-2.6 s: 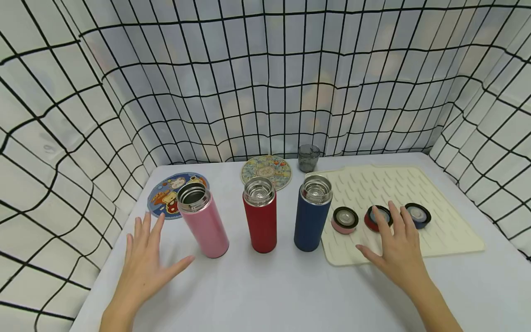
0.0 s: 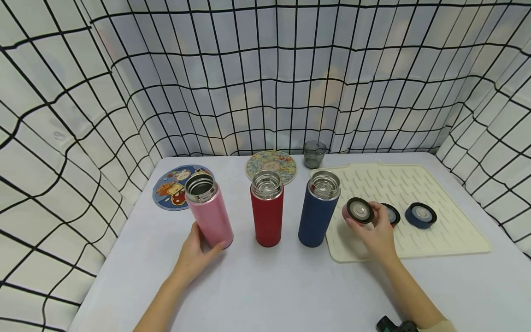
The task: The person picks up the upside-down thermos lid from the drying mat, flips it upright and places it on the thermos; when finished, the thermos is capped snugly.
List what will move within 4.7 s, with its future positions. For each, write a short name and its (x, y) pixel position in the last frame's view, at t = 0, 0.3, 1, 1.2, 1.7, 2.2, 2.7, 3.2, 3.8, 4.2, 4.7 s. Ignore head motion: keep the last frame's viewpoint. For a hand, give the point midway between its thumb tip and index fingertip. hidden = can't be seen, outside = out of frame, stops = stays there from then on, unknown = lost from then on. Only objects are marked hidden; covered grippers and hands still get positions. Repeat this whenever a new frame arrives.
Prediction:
pink thermos lid: (358, 211) (372, 207) (344, 206) (322, 204) (262, 189) (219, 183) (211, 179) (202, 183) (200, 181) (200, 180) (199, 184)
left hand: (207, 229) (201, 217) (192, 208) (196, 212) (199, 212) (199, 212) (196, 212) (199, 217) stops
right hand: (346, 211) (358, 206) (337, 202) (316, 202) (251, 188) (201, 184) (195, 179) (182, 181) (181, 179) (186, 176) (182, 181)

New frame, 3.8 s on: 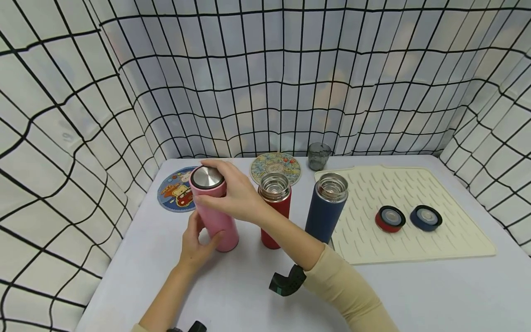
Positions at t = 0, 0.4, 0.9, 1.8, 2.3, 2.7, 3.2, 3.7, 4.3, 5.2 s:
right hand: (190, 181) (194, 177) (191, 182) (193, 180) (198, 174) (189, 180) (194, 176) (196, 177) (198, 182) (196, 182)

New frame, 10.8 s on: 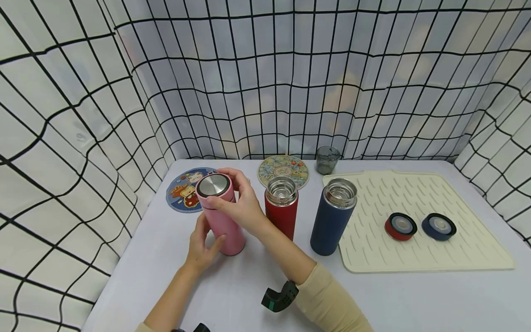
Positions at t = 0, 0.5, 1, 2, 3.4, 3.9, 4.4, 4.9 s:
left hand: (211, 219) (211, 219) (211, 219) (200, 223) (265, 219) (265, 224) stops
right hand: (205, 184) (202, 185) (203, 184) (251, 251) (379, 215) (382, 217) (386, 215) (384, 214)

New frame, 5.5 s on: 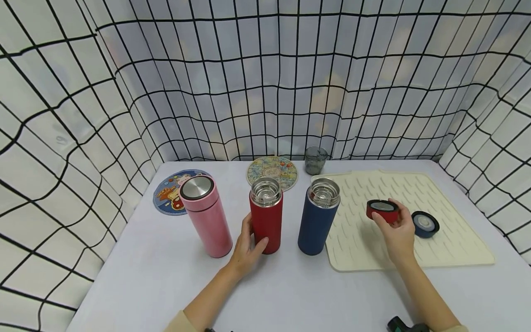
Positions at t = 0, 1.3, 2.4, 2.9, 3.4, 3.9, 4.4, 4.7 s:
red thermos lid: (382, 211) (352, 214) (272, 190) (266, 185) stops
right hand: (370, 206) (341, 207) (262, 185) (252, 178) (248, 181) (250, 183) (254, 184) (255, 184)

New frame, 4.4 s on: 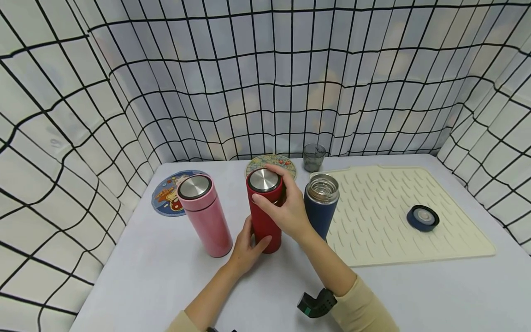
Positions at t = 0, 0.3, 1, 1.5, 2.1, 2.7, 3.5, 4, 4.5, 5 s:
right hand: (251, 182) (253, 182) (252, 182) (256, 176) (261, 173) (256, 179) (263, 172) (256, 177) stops

